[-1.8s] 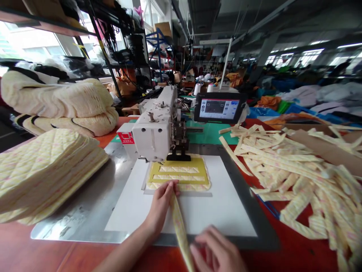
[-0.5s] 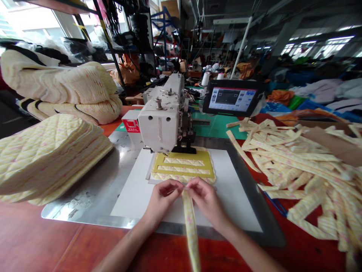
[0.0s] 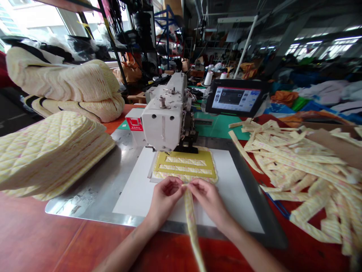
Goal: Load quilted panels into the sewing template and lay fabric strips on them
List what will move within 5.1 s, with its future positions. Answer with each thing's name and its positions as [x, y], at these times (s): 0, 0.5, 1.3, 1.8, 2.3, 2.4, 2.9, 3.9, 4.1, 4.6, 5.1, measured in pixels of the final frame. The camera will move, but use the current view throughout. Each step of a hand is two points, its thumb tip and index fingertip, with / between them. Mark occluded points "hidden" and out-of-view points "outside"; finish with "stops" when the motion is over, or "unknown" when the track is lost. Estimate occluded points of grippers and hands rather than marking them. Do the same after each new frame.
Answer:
pale yellow fabric strip: [192, 228] [194, 226] [194, 161] [189, 160] [193, 161] [194, 161] [195, 160] [199, 161] [199, 161] [183, 161] [156, 157]
left hand: [187, 187]/[183, 185] [186, 185]/[185, 188] [154, 178]/[159, 179] [161, 166]/[167, 162] [165, 167]/[168, 161] [165, 167]/[168, 161] [168, 167]/[168, 165] [165, 169]/[166, 169] [166, 169]/[167, 169] [152, 191]/[156, 179] [172, 174]/[177, 168]
right hand: [187, 184]/[186, 188] [188, 184]/[185, 185] [171, 163]/[171, 164] [171, 166]/[164, 161] [176, 164]/[169, 161] [176, 165]/[171, 161] [182, 165]/[174, 161] [184, 165]/[176, 163] [183, 164]/[178, 162] [198, 161]/[204, 164] [176, 158]/[179, 159]

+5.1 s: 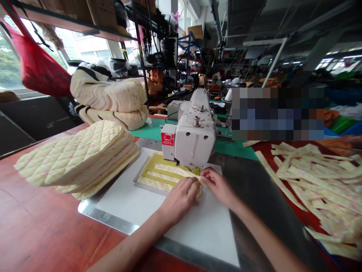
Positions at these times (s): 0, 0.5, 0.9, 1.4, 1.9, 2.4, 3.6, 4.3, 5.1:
pale yellow fabric strip: [179, 172] [186, 169] [197, 165] [199, 164] [198, 164] [199, 165] [194, 165] [184, 165] [172, 166]
left hand: [196, 193]/[202, 187] [195, 182]/[196, 181] [194, 182]/[197, 180] [196, 186]/[201, 184] [195, 182]/[197, 180] [196, 183]/[199, 182] [193, 182]/[191, 180] [184, 181]/[194, 177] [181, 182]/[191, 177]
right hand: [200, 176]/[201, 177] [199, 180]/[197, 178] [198, 182]/[196, 180] [199, 180]/[197, 181] [199, 180]/[196, 180] [201, 179]/[197, 181] [205, 180]/[203, 180] [198, 181]/[190, 173] [197, 184]/[189, 175]

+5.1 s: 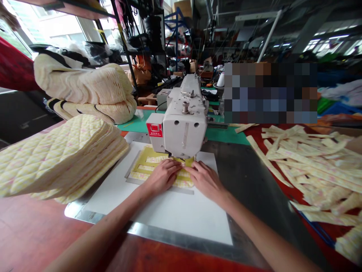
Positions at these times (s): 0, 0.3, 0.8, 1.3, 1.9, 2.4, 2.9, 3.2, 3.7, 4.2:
pale yellow fabric strip: [161, 159] [160, 160] [161, 160] [161, 156] [162, 160] [208, 162] [208, 162] [208, 162] [208, 162] hidden
yellow quilted panel: [161, 169] [161, 169] [161, 169] [161, 169] [161, 169] [161, 169] [161, 169] [161, 169] [231, 177] [240, 193]
left hand: [175, 174]/[184, 167] [173, 173]/[184, 167] [177, 173]/[182, 169] [176, 167]/[180, 164] [176, 173]/[181, 170] [169, 186]/[176, 179] [161, 210]/[167, 203] [173, 212]/[179, 205] [179, 215]/[186, 208] [211, 220]/[188, 178]
right hand: [192, 174]/[183, 166] [191, 173]/[184, 166] [195, 174]/[186, 167] [194, 171]/[188, 168] [196, 176]/[189, 174] [204, 171]/[201, 165] [237, 173]/[235, 172] [242, 175]/[240, 177] [253, 181]/[256, 189] [246, 195]/[238, 200]

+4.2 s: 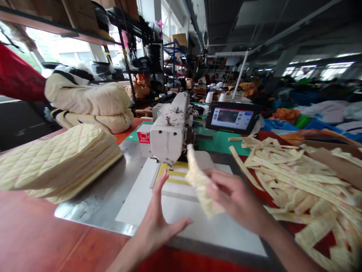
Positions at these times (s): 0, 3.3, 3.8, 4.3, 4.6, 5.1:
yellow quilted panel: [49, 153] [189, 201] [186, 179] stops
left hand: [184, 212]/[167, 176] [157, 224]/[166, 213] [155, 189]/[161, 182] [152, 189]/[158, 181] [155, 192]/[161, 185] [156, 193]/[159, 190]

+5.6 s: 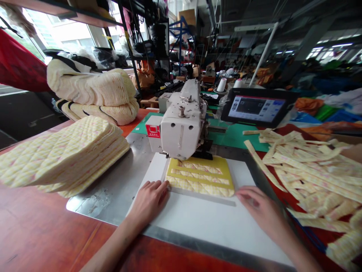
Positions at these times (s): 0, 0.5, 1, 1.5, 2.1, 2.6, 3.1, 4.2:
pale yellow fabric strip: [261, 165] [261, 165] [268, 180] [199, 230] [198, 242] [203, 249] [206, 247] [208, 172]
left hand: [167, 190]/[168, 188] [168, 191]/[168, 187] [172, 198]/[174, 195] [200, 183]/[195, 182] [201, 197]/[197, 197] [199, 199]/[196, 200] [200, 201]/[196, 201] [167, 198]/[170, 201]
right hand: [239, 195]/[238, 195] [270, 186]/[267, 183] [265, 175]/[266, 180] [202, 252]/[203, 260] [204, 196]/[202, 193] [201, 198]/[200, 200] [202, 197]/[199, 199] [184, 170]/[180, 169]

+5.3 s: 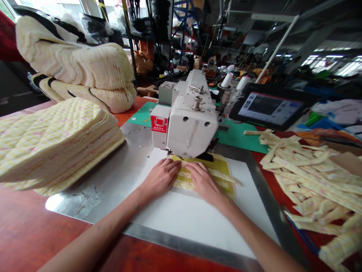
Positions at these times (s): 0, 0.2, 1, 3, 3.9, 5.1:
pale yellow fabric strip: [215, 173] [215, 173] [215, 168] [173, 162] stops
left hand: [178, 174]/[183, 166] [179, 173]/[184, 167] [177, 168]/[177, 171] [209, 230]/[232, 218] [177, 175]/[176, 175] [194, 172]/[193, 173]
right hand: [193, 174]/[183, 167] [193, 176]/[184, 168] [196, 171]/[187, 162] [202, 173]/[195, 169] [182, 173]/[180, 172] [197, 174]/[192, 172]

